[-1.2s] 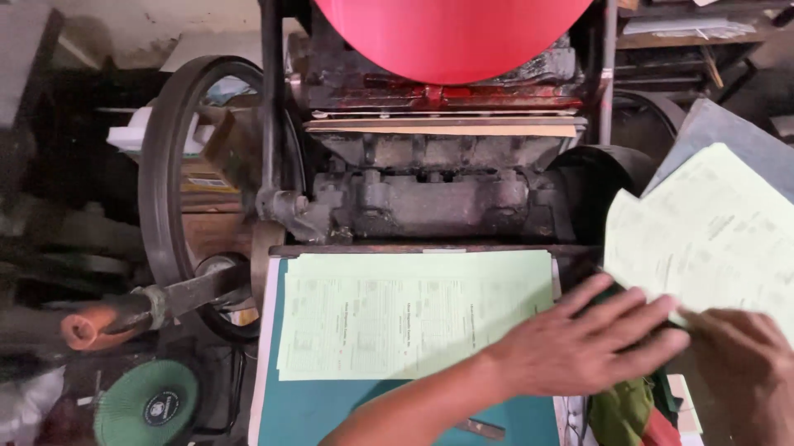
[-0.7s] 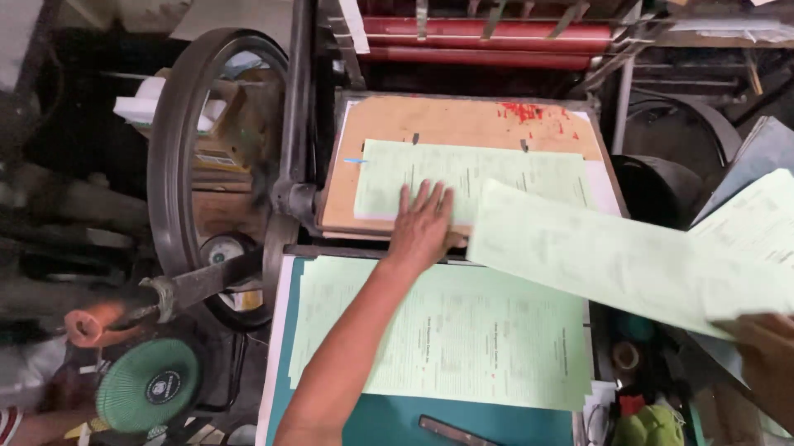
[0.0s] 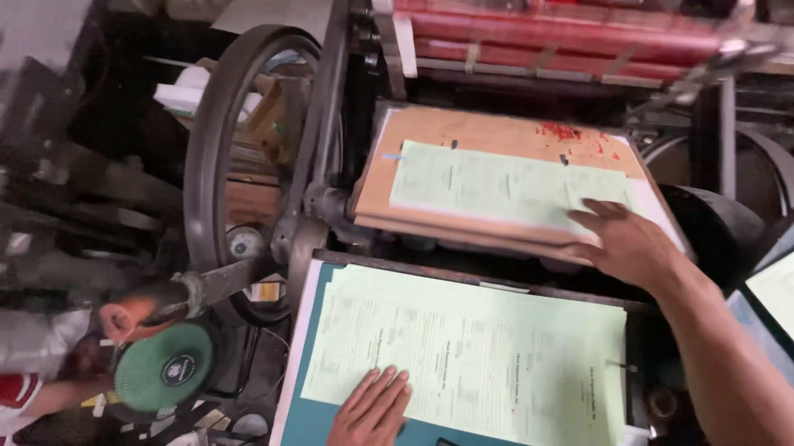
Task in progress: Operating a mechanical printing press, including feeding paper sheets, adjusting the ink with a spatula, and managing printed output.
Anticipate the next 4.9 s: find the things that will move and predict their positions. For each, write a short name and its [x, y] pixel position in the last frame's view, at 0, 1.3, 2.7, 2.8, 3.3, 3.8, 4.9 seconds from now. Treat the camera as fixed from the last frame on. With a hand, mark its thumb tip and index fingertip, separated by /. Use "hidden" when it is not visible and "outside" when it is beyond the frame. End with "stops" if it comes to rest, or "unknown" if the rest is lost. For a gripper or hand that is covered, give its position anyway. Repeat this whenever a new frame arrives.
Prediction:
light green printed sheet: [509, 190] [510, 206] [467, 368] [467, 368] [467, 368] hidden hidden
light green printed sheet: hidden hidden hidden hidden [502, 268] [456, 349] [470, 361]
light green printed sheet: hidden hidden outside [778, 419] [577, 246] [522, 186] [538, 190]
left hand: [404, 414]/[405, 392] [489, 269]/[478, 233] [725, 425]/[792, 444] [617, 376]/[628, 370] [443, 269]/[454, 253] [381, 397]/[393, 376] [510, 263]/[514, 219]

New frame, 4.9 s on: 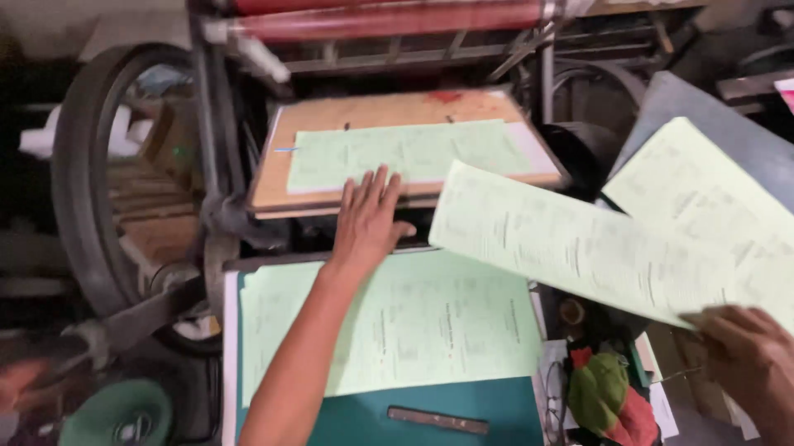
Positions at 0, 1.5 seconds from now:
light green printed sheet: [403, 155] [398, 330]
left hand: [409, 229]/[400, 188] [617, 331]/[638, 303]
right hand: [683, 335]/[679, 315] [667, 304]/[658, 285]

